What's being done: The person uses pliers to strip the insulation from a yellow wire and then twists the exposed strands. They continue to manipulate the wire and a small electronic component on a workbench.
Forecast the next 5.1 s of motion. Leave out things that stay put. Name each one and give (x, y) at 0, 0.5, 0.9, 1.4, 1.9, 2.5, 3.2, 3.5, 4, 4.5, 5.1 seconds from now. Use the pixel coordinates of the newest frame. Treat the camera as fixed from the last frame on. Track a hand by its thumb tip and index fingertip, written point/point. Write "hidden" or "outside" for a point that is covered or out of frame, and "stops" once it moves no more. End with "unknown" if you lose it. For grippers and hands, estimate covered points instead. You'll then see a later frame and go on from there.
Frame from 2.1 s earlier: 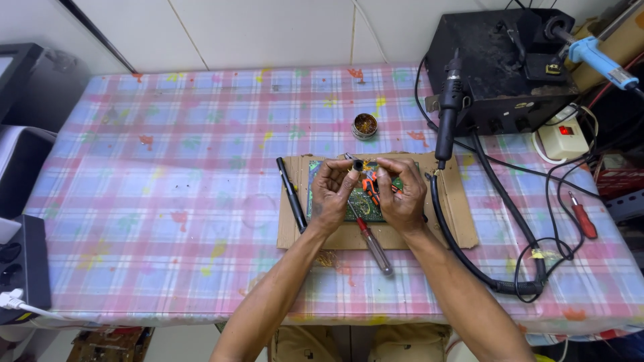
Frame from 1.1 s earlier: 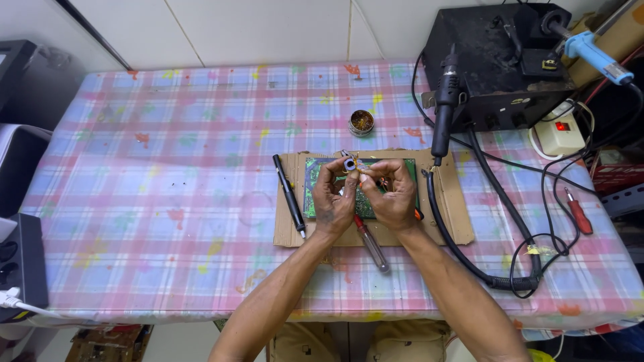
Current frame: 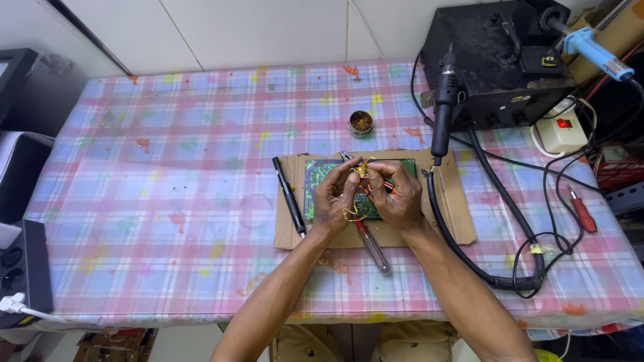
small yellow-wound coil component: (361, 169) (358, 167) (364, 165) (362, 170) (354, 163) (352, 171) (354, 162) (356, 170) (339, 155) (346, 175) (346, 166)
thin yellow wire: (351, 213) (351, 208) (357, 209) (359, 210) (341, 205) (365, 163) (366, 160) (389, 167) (366, 164) (369, 162) (346, 183)
left hand: (357, 175)/(359, 157) (351, 167)/(348, 164) (353, 171)/(353, 167) (351, 172)/(350, 168) (343, 167)/(342, 165) (355, 172)/(350, 159) (354, 169)/(350, 155) (347, 173)/(357, 158) (336, 161)/(338, 148) (335, 176)/(350, 167) (335, 170)/(345, 151)
right hand: (372, 169)/(371, 166) (358, 175)/(366, 163) (362, 173)/(369, 158) (361, 177)/(373, 172) (377, 164)/(383, 165) (379, 163)/(383, 153) (363, 170)/(362, 166) (389, 155)/(387, 153) (381, 167)/(380, 164) (400, 147)/(397, 150) (361, 178)/(355, 170)

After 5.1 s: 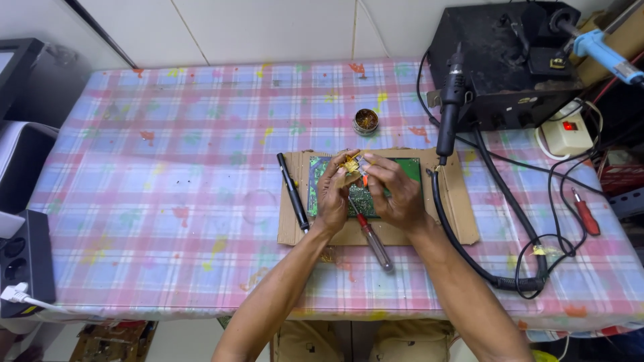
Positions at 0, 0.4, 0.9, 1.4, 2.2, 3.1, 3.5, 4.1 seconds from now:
small yellow-wound coil component: (351, 164) (357, 171) (357, 166) (363, 165) (368, 167) (361, 167) (369, 169) (364, 164)
thin yellow wire: (351, 181) (385, 157) (384, 155) (386, 152) (379, 179) (379, 173) (358, 174) (348, 172)
left hand: (341, 167)/(351, 149) (347, 171)/(360, 159) (345, 166)/(358, 150) (355, 169)/(360, 146) (357, 169)/(361, 157) (360, 167)/(359, 151) (367, 174)/(367, 157) (357, 164)/(362, 151)
right hand: (367, 176)/(361, 168) (363, 177)/(364, 173) (360, 172)/(364, 164) (368, 171)/(368, 157) (372, 175)/(371, 154) (371, 170)/(368, 158) (380, 166)/(378, 164) (375, 170)/(372, 166)

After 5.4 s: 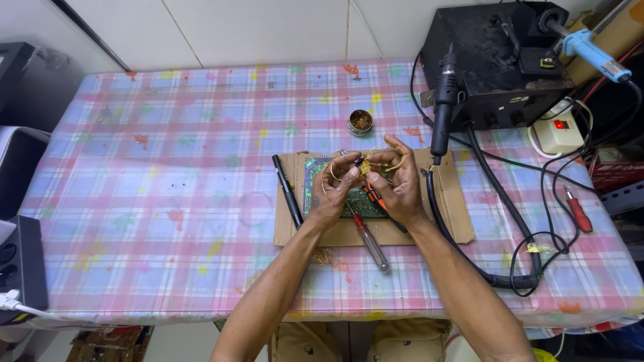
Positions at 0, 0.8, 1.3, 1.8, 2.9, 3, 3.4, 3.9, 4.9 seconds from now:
small yellow-wound coil component: (363, 166) (374, 163) (375, 163) (372, 163) (392, 155) (387, 157) (377, 162) (365, 167) (356, 183)
thin yellow wire: (340, 169) (342, 175) (340, 179) (338, 181) (370, 198) (362, 203) (347, 185) (340, 176) (332, 166)
left hand: (358, 168)/(358, 152) (367, 177)/(366, 167) (363, 177)/(368, 170) (358, 174)/(360, 169) (363, 238)/(333, 149) (357, 265)/(359, 167) (367, 179)/(365, 176) (350, 170)/(349, 166) (330, 155)/(331, 157)
right hand: (367, 173)/(388, 137) (376, 169)/(378, 152) (374, 167)/(377, 152) (371, 169)/(370, 152) (393, 158)/(392, 157) (389, 159)/(384, 159) (373, 166)/(362, 168) (354, 184)/(373, 163) (357, 187)/(359, 176)

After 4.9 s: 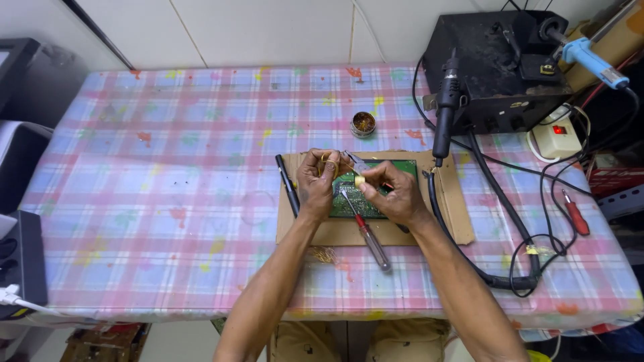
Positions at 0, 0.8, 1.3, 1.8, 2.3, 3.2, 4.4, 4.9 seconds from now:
small yellow-wound coil component: (359, 182) (381, 165) (374, 167) (369, 165) (367, 169) (368, 173) (382, 169) hidden
thin yellow wire: (336, 164) (327, 177) (350, 178) (346, 183) (339, 177) (332, 175) (373, 165) (378, 163)
left hand: (335, 153)/(336, 155) (314, 151)/(317, 152) (370, 178)/(368, 167) (358, 170)/(363, 169) (348, 169)/(353, 168) (344, 161)/(345, 161) (362, 178)/(370, 180) (328, 154)/(336, 158)
right hand: (361, 186)/(362, 175) (392, 166)/(384, 160) (383, 163)/(378, 149) (369, 171)/(372, 157) (373, 168)/(369, 161) (369, 171)/(361, 158) (367, 170)/(367, 162) (411, 152)/(403, 158)

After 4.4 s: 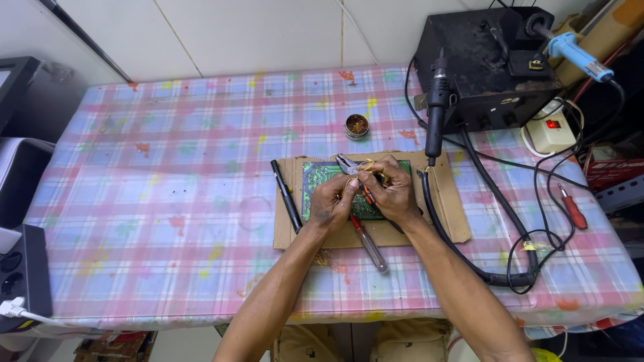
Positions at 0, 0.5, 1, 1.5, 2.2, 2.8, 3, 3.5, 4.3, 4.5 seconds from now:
small yellow-wound coil component: (374, 171) hidden hidden hidden (439, 148) (397, 160) (389, 157) (366, 167) (349, 164) (352, 165)
thin yellow wire: (365, 167) (370, 165) (415, 171) (379, 149) (389, 156) hidden hidden hidden (275, 184) (274, 186)
left hand: (355, 181)/(364, 182) (321, 158)/(329, 162) (371, 197)/(366, 204) (383, 157)/(371, 113) (333, 206)/(321, 222) (371, 162)/(376, 141) (343, 148)/(340, 128) (361, 170)/(359, 152) (350, 167)/(346, 154) (351, 169)/(348, 157)
right hand: (359, 173)/(359, 165) (402, 152)/(394, 159) (498, 125)/(480, 129) (381, 137)/(378, 136) (419, 128)/(414, 138) (376, 144)/(373, 140) (378, 163)/(388, 131) (359, 172)/(383, 139) (367, 168)/(360, 160) (373, 163)/(365, 159)

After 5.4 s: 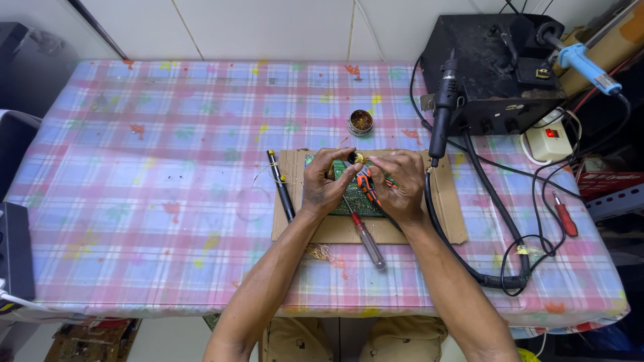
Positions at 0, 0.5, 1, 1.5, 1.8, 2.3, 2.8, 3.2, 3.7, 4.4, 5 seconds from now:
small yellow-wound coil component: (356, 158) (361, 162) (363, 165) (369, 166) (363, 161) (358, 157) (360, 160) (361, 162) (363, 162) (361, 160) (328, 139)
thin yellow wire: (278, 174) (348, 148) (345, 153) (362, 156) (365, 200) (362, 202) (364, 201) (348, 167) (344, 159) (341, 171) hidden
left hand: (358, 164)/(351, 148) (361, 168)/(357, 152) (362, 170)/(359, 158) (367, 171)/(368, 154) (360, 164)/(363, 145) (353, 163)/(354, 144) (352, 163)/(356, 146) (354, 162)/(355, 149) (354, 162)/(358, 153) (356, 165)/(354, 143) (324, 144)/(325, 129)
right hand: (370, 166)/(371, 158) (369, 166)/(372, 156) (371, 165)/(368, 160) (379, 167)/(377, 169) (380, 163)/(391, 151) (383, 161)/(385, 158) (376, 159)/(383, 150) (357, 175)/(365, 154) (374, 166)/(367, 154) (363, 171)/(370, 156) (355, 183)/(358, 183)

